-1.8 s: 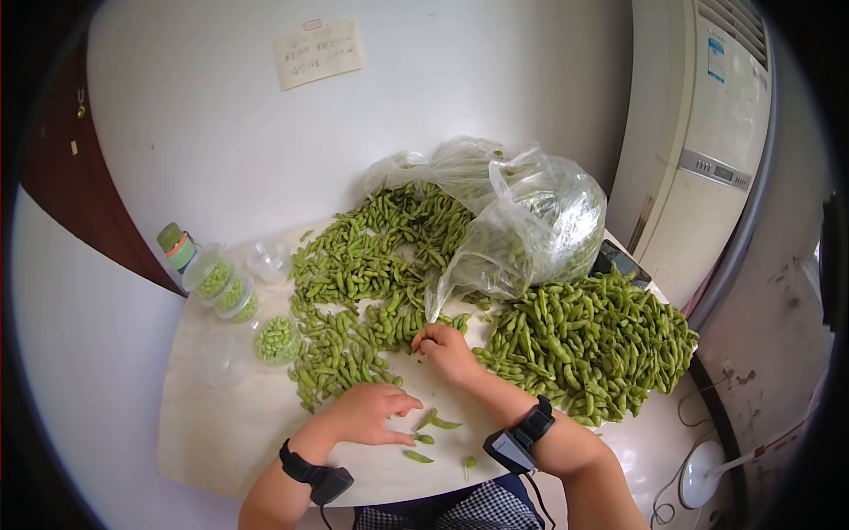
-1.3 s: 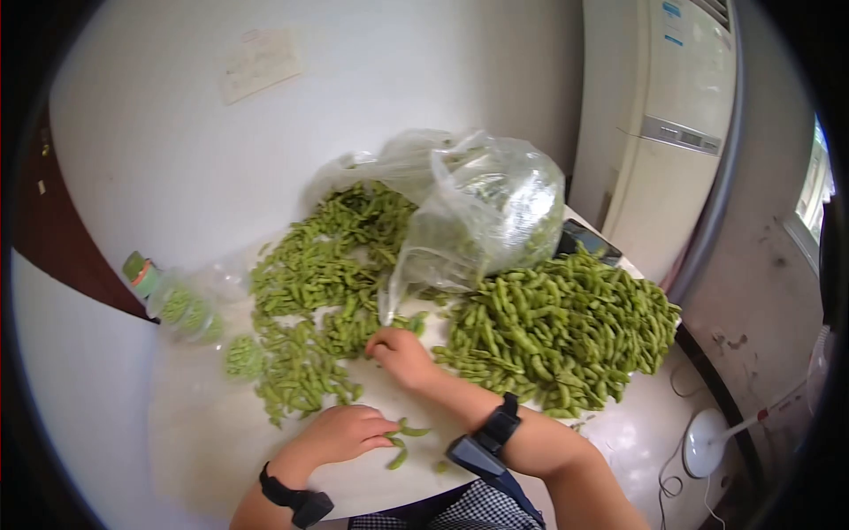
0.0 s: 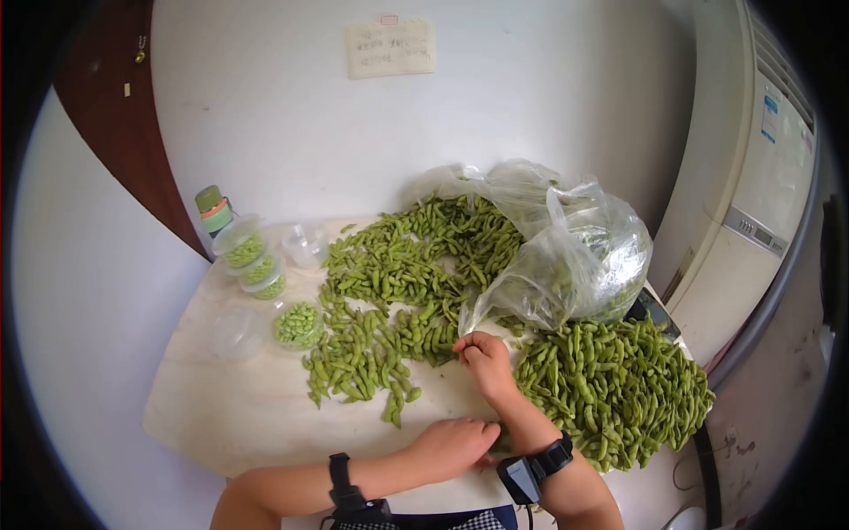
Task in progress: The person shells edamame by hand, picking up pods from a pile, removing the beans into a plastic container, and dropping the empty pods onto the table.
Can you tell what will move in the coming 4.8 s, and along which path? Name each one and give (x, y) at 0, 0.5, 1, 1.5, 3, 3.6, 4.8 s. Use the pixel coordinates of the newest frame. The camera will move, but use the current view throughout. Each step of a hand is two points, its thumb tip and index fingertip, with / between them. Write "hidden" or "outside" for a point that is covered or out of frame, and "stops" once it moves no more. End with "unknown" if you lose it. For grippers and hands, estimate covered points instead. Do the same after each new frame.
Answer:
green edamame pod: (413, 395) (413, 393) (415, 371) (423, 377) (420, 385) (421, 382) hidden
left hand: (490, 463)/(479, 438) (413, 400)/(408, 388) (409, 383)/(410, 372) (403, 389)/(413, 375) (411, 380)/(411, 381) (411, 391)/(417, 377) (398, 395)/(400, 380)
right hand: (468, 350)/(458, 349) (453, 359)/(443, 357) (430, 371)/(427, 382) (422, 377)/(425, 393) (420, 390)/(416, 400) (417, 385)/(420, 393) (428, 423)/(426, 430)

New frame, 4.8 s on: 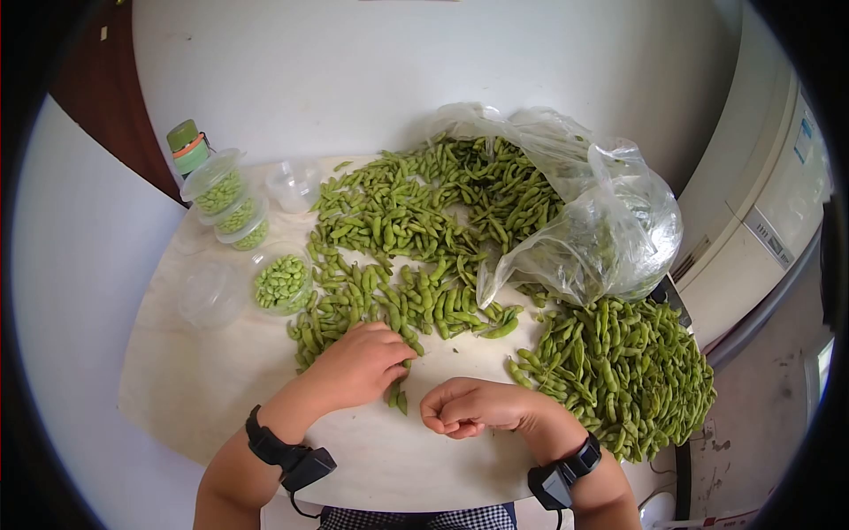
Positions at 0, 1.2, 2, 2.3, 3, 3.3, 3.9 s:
green edamame pod: (406, 363) (431, 356) (444, 357) (439, 357) stops
left hand: (407, 378)/(409, 359) (421, 364)/(421, 352) (431, 376)/(422, 374) (422, 358)/(423, 375) (417, 362)/(427, 370) (416, 371)/(428, 365) (415, 377)/(425, 362)
right hand: (448, 418)/(446, 427) (449, 349)/(447, 366) (448, 361)/(451, 367) (444, 364)/(445, 372) (427, 365)/(434, 355) (426, 369)/(432, 356) (476, 331)/(465, 331)

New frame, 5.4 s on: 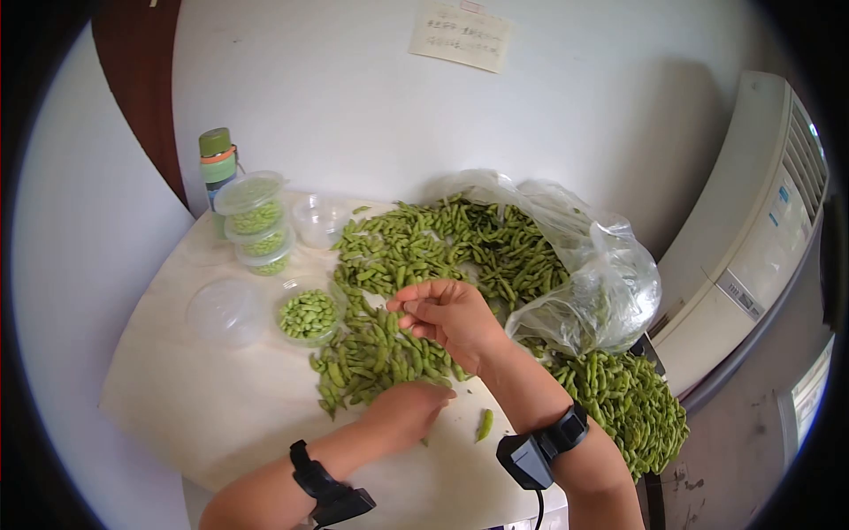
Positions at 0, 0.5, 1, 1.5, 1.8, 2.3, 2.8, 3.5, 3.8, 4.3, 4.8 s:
green edamame pod: (424, 441) (424, 441) (424, 441) (424, 435) (415, 430) (448, 392) (456, 398) (449, 406) (452, 397) (441, 392) hidden
left hand: (441, 407)/(450, 397) (437, 406)/(440, 405) (431, 394)/(436, 386) (428, 382)/(435, 368) (428, 382)/(434, 367) (442, 390)/(437, 387) (449, 402)/(446, 395) (450, 397)/(434, 408) (450, 395)/(440, 402) (442, 389)/(431, 394) (422, 422)/(423, 414)
right hand: (410, 303)/(400, 298) (340, 305)/(333, 304) (468, 372)/(458, 380) (443, 439)/(438, 425) (429, 432)/(432, 420) (445, 399)/(444, 389) (468, 395)/(460, 421) (457, 413)/(451, 421) (452, 402)/(455, 413) (487, 387)/(475, 381) (476, 387)/(469, 381)

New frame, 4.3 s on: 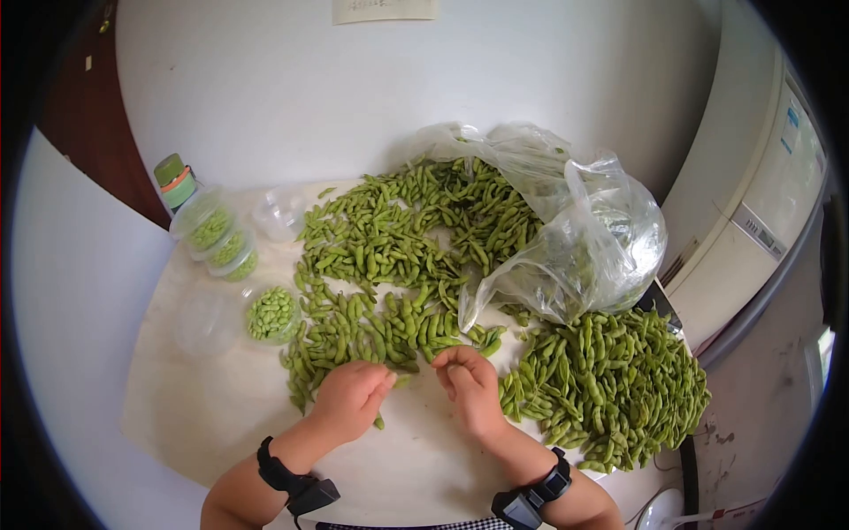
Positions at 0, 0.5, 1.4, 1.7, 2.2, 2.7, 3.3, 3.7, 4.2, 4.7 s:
green edamame pod: (378, 421) (391, 411) (413, 385) (418, 391) (418, 391) (415, 396) (424, 394) (460, 449) stops
green edamame pod: hidden hidden hidden hidden hidden hidden hidden hidden (429, 362) (414, 376)
left hand: (392, 380)/(384, 385) (380, 414)/(381, 405) (399, 393)/(396, 383) (406, 400)/(402, 389) (407, 396)/(403, 398) (406, 394)/(404, 406) (403, 391)/(404, 404) (414, 404)/(417, 401) (411, 389)/(414, 369) (404, 392)/(401, 376)
right hand: (448, 372)/(434, 366) (439, 372)/(430, 367) (416, 385)/(422, 403) (420, 390)/(430, 401) (419, 399)/(416, 406) (414, 397)/(414, 406) (435, 384)/(420, 383) (457, 358)/(454, 342) (440, 371)/(444, 368) (417, 385)/(418, 400)

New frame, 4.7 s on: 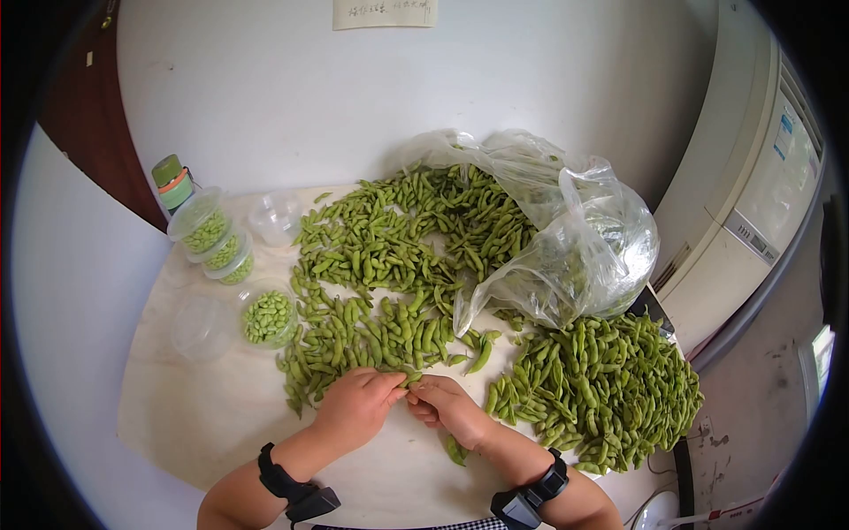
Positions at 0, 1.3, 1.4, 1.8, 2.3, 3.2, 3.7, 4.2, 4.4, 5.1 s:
green edamame pod: (411, 379) (412, 387) (412, 384) (409, 388) (411, 397) (406, 390) (439, 437) stops
green edamame pod: hidden hidden hidden hidden hidden (486, 350) (476, 360) (433, 369) (414, 393) (412, 381)
left hand: (401, 395)/(399, 379) (397, 383)/(405, 385) (397, 385)/(405, 385) (395, 395)/(403, 387) (402, 407)/(405, 393) (394, 400)/(398, 386) (415, 413)/(427, 407) (408, 396)/(416, 374) (405, 397)/(408, 380) (398, 387)/(394, 382)
right hand: (414, 388)/(415, 403) (417, 392)/(409, 397) (414, 390)/(408, 394) (406, 397)/(403, 383) (416, 400)/(408, 389) (440, 376)/(425, 371) (496, 361)/(487, 346) (449, 384)/(450, 371) (431, 402)/(432, 390) (425, 390)/(431, 391)

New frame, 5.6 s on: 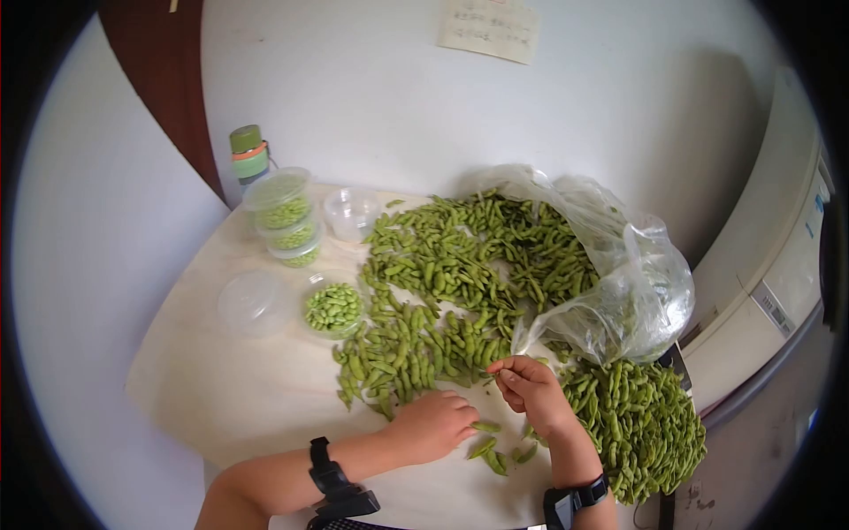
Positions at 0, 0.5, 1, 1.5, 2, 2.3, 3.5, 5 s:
left hand: (474, 433)/(468, 425) (467, 434)/(477, 416) (469, 431)/(469, 424) (455, 396)/(454, 396) (445, 371)/(449, 377) (435, 358)/(440, 363) (455, 389)/(451, 383) (459, 387)/(443, 404)
right hand: (502, 371)/(489, 371) (340, 262)/(325, 275) (417, 282)/(403, 292) (468, 463)/(462, 426) (516, 425)/(519, 395) (478, 389)/(479, 373) (474, 381)/(468, 400) (468, 386)/(460, 386)

